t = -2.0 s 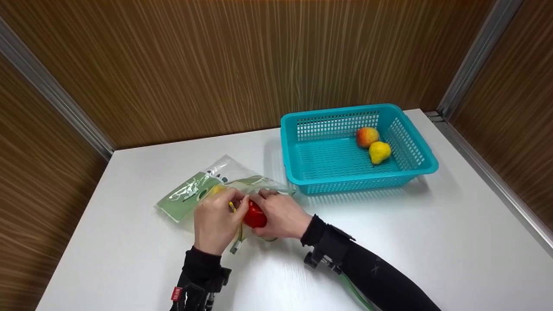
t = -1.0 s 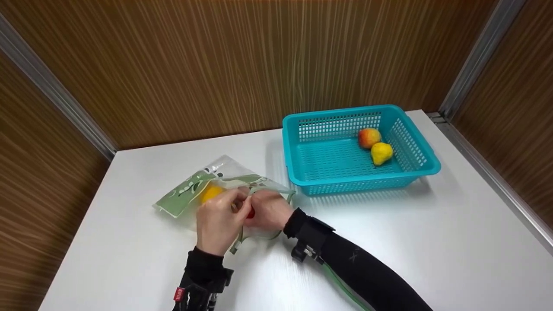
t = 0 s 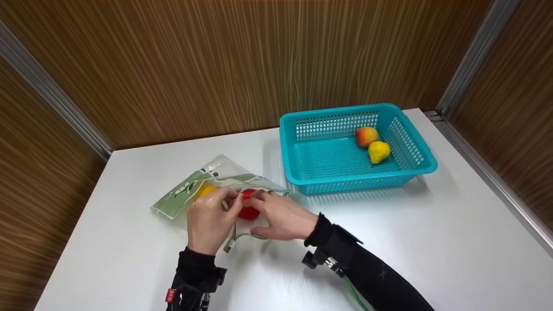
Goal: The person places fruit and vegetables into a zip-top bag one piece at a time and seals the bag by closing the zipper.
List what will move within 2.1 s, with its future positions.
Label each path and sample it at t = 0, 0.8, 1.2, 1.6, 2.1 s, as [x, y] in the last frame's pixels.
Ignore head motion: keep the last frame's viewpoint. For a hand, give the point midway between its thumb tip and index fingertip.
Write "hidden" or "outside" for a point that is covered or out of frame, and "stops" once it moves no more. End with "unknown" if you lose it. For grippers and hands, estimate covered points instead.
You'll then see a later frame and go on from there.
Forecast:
right hand: [252, 214] [271, 208] [283, 198] [299, 189] [339, 156]

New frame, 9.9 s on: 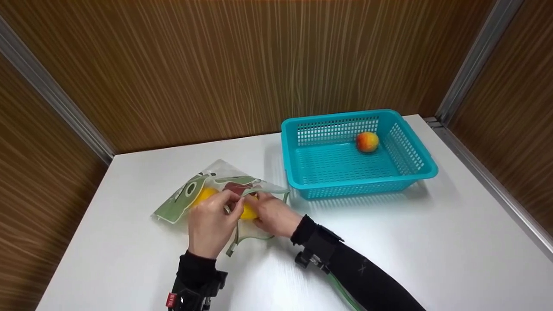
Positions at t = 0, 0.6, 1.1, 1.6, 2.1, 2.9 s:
right hand: [253, 208] [255, 211] [270, 219] [291, 210] [304, 204] unknown

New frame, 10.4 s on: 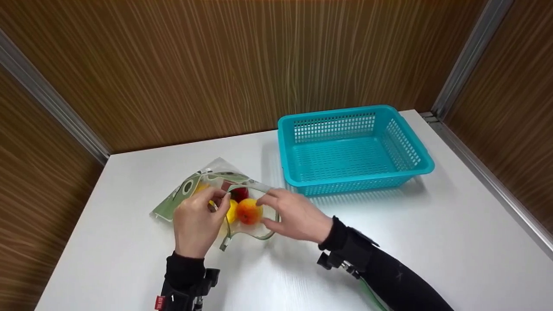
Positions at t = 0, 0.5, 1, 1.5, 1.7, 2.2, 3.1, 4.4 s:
clear and green zip-top bag: [216, 194] [218, 194] [220, 196] [220, 197] [220, 197] [226, 202] [244, 197] [251, 196]
red bell pepper: [237, 191] [237, 191] [237, 191] [237, 191] [237, 191] [239, 191] [256, 182] [275, 192]
yellow pear: [231, 211] [231, 211] [231, 211] [231, 211] [231, 211] [213, 213] hidden [246, 207]
red and yellow peach: [249, 212] [249, 212] [249, 212] [249, 212] [249, 212] [237, 214] [260, 211] [267, 204]
left hand: [232, 195] [231, 195] [229, 192] [228, 190] [228, 190] [231, 191] [256, 218] [214, 182]
right hand: [264, 210] [278, 197] [275, 208] [270, 213] [269, 215] [282, 190] [307, 165] [305, 167]

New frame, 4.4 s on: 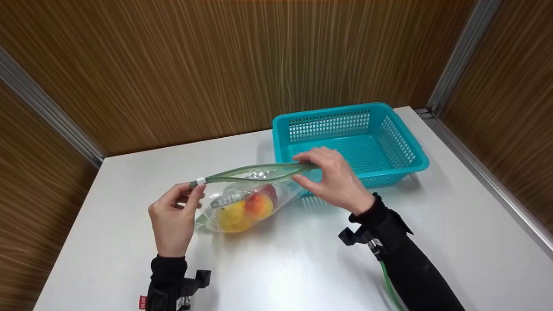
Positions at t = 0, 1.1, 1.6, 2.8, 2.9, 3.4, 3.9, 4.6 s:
clear and green zip-top bag: [245, 197] [249, 203] [246, 205] [248, 208] [247, 208] [244, 206] [242, 204] [239, 203]
red bell pepper: [265, 194] [258, 182] hidden hidden hidden hidden hidden hidden
yellow pear: [232, 213] [232, 219] [234, 220] [236, 222] [235, 222] [227, 221] [224, 219] [221, 219]
red and yellow peach: [258, 206] [264, 213] [263, 216] [264, 218] [264, 217] [261, 215] [259, 213] [256, 211]
left hand: [208, 184] [223, 185] [225, 185] [224, 187] [221, 186] [209, 184] [202, 183] [194, 182]
right hand: [299, 167] [266, 188] [245, 182] [249, 188] [249, 187] [252, 186] [255, 184] [260, 181]

